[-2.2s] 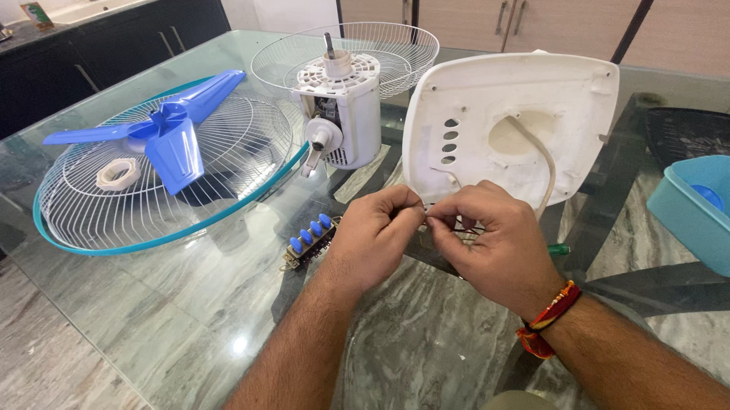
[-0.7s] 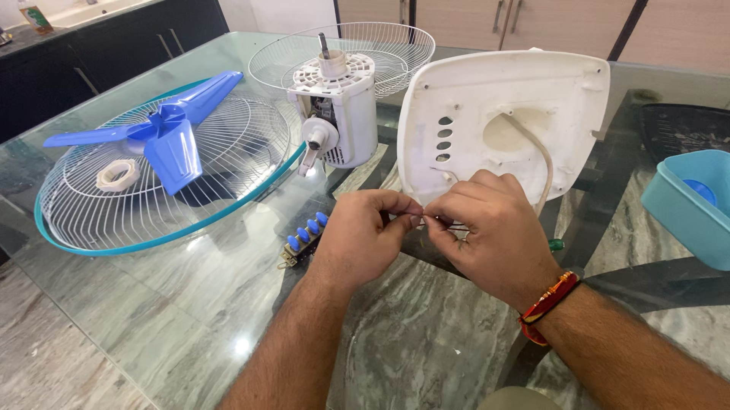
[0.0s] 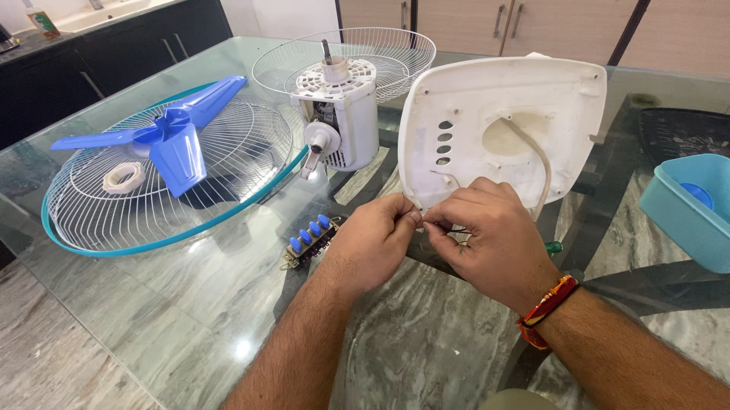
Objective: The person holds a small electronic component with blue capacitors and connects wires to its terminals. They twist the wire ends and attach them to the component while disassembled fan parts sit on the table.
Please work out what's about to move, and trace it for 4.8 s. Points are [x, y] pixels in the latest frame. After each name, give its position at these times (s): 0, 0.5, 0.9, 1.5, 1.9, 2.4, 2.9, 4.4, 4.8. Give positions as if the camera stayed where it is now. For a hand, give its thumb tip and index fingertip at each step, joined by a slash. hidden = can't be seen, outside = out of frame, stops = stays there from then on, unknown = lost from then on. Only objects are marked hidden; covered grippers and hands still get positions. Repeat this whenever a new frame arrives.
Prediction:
switch block with four blue buttons: [310, 240] [310, 240] [310, 240] [312, 232] [312, 228] [392, 189] [386, 198] [388, 197] [377, 196]
bunch of thin fan wires: [452, 229] [448, 233] [443, 231] [434, 227] [426, 224] [443, 210] [454, 213] [449, 223] [449, 228]
left hand: [415, 215]/[413, 222] [382, 185]/[383, 214] [403, 208]/[401, 220] [340, 203]/[334, 197] [331, 243]/[313, 210] [388, 193]/[383, 180] [366, 193]/[386, 179] [407, 225]/[399, 184] [391, 215]/[388, 177]
right hand: [430, 230]/[428, 225] [444, 213]/[433, 204] [441, 227]/[431, 218] [422, 258]/[427, 249] [407, 255]/[411, 250] [444, 203]/[438, 183] [430, 216]/[425, 204] [432, 218]/[427, 213] [430, 224]/[421, 218]

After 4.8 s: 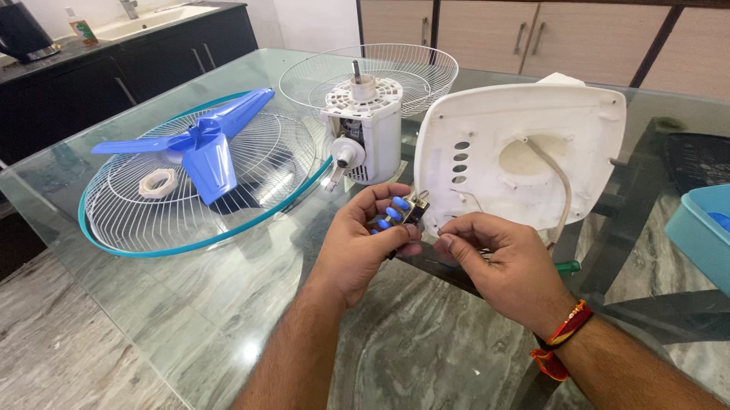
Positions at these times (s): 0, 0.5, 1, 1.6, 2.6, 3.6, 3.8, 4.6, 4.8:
switch block with four blue buttons: [403, 216] [413, 232] [406, 232] [407, 227] [412, 231] [416, 237] stops
left hand: [410, 232]/[408, 193] [395, 261]/[424, 203] [381, 260]/[419, 204] [388, 258]/[413, 196] [396, 252]/[421, 203] [401, 264]/[427, 210] [404, 262]/[426, 209] [405, 263]/[430, 215] [403, 261]/[429, 217]

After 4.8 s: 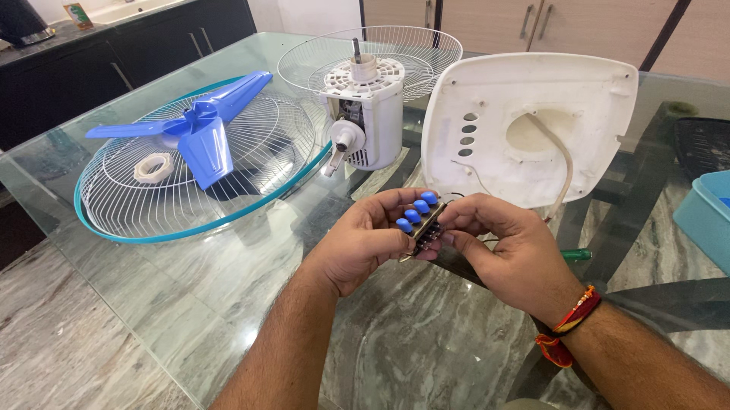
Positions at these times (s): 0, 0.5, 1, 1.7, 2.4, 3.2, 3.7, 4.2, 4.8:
switch block with four blue buttons: [423, 221] [420, 216] [422, 214] [428, 208] [430, 210] [431, 211] [426, 204] [427, 208] [430, 209]
bunch of thin fan wires: [482, 238] [482, 236] [481, 234] [465, 229] [468, 222] [467, 224] [471, 234] [483, 230] [483, 226]
left hand: [407, 244]/[433, 200] [405, 232]/[429, 196] [408, 226]/[428, 198] [413, 239]/[432, 179] [415, 241]/[434, 181] [411, 244]/[434, 183] [416, 232]/[426, 179] [422, 233]/[428, 184] [422, 235]/[429, 185]
right hand: [451, 239]/[442, 224] [451, 233]/[448, 212] [453, 230]/[449, 218] [466, 206]/[442, 219] [456, 221]/[438, 222] [457, 221]/[444, 221] [447, 237]/[462, 200] [459, 222]/[461, 203] [463, 219]/[460, 206]

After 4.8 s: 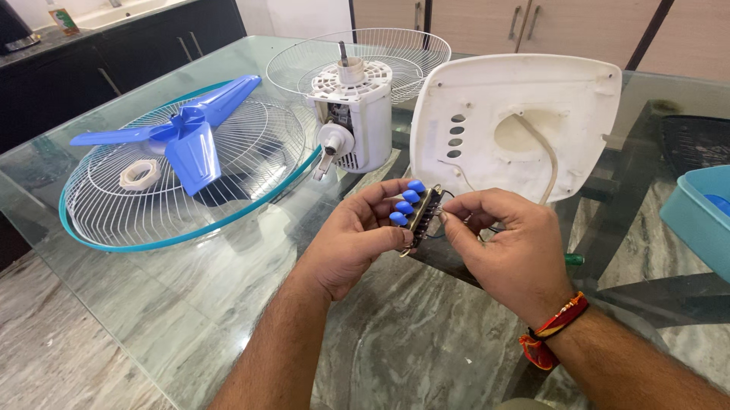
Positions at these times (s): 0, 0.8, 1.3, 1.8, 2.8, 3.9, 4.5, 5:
switch block with four blue buttons: [417, 211] [416, 209] [406, 207] [390, 208] [375, 228] [380, 222] [384, 220] [390, 216]
bunch of thin fan wires: [470, 227] [469, 224] [469, 221] [449, 216] [439, 217] [433, 210] [430, 215] [426, 215]
left hand: [409, 236]/[417, 186] [410, 239]/[418, 182] [401, 234]/[409, 183] [383, 239]/[392, 183] [380, 222]/[381, 203] [384, 211]/[380, 200] [386, 208]/[382, 194] [391, 207]/[387, 190]
right hand: [450, 220]/[447, 207] [447, 219]/[449, 211] [448, 223]/[461, 186] [450, 227]/[449, 215] [436, 244]/[430, 240] [426, 264]/[423, 238] [432, 257]/[428, 256] [433, 256]/[429, 255]

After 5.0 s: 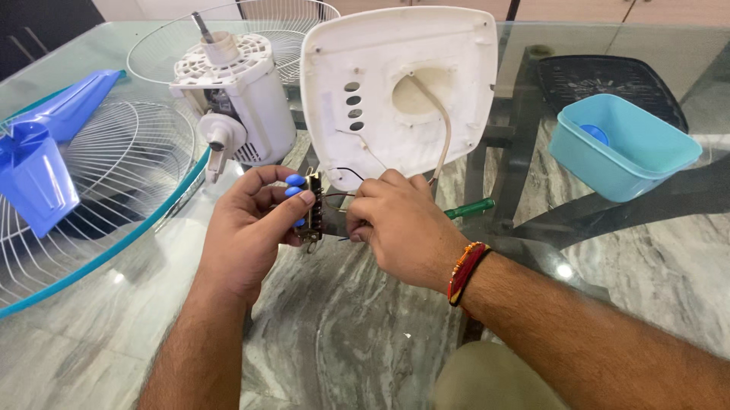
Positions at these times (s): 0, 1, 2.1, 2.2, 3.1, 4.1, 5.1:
bunch of thin fan wires: [346, 197] [355, 196] [364, 194] [362, 196] [360, 195] [354, 194] [352, 194]
left hand: [305, 196]/[299, 179] [298, 198]/[298, 179] [334, 242]/[307, 167] [335, 244]/[309, 163] [323, 243]/[314, 159] stops
right hand: [361, 238]/[357, 238] [368, 197]/[347, 189] [356, 203]/[356, 197] [357, 205]/[355, 200] [354, 212]/[349, 202] [351, 220]/[346, 206] [347, 220]/[343, 208]

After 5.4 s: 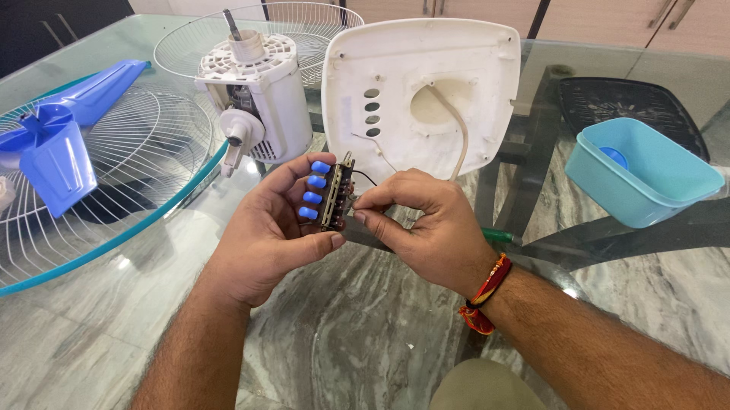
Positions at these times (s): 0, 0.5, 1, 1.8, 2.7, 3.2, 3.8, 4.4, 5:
bunch of thin fan wires: [370, 197] [369, 197] [370, 197] [377, 202] [380, 207] stops
left hand: [340, 244]/[332, 158] [337, 241]/[331, 159] [339, 240]/[334, 162] [346, 241]/[341, 165] [351, 242]/[342, 165] [350, 242]/[342, 164] [350, 234]/[335, 162] [348, 235]/[336, 163] [345, 223]/[341, 174]
right hand: [361, 221]/[359, 211] [363, 219]/[359, 208] [361, 219]/[359, 208] [363, 219]/[360, 208] [359, 224]/[357, 211] [368, 211]/[370, 211] [368, 225]/[356, 190] stops

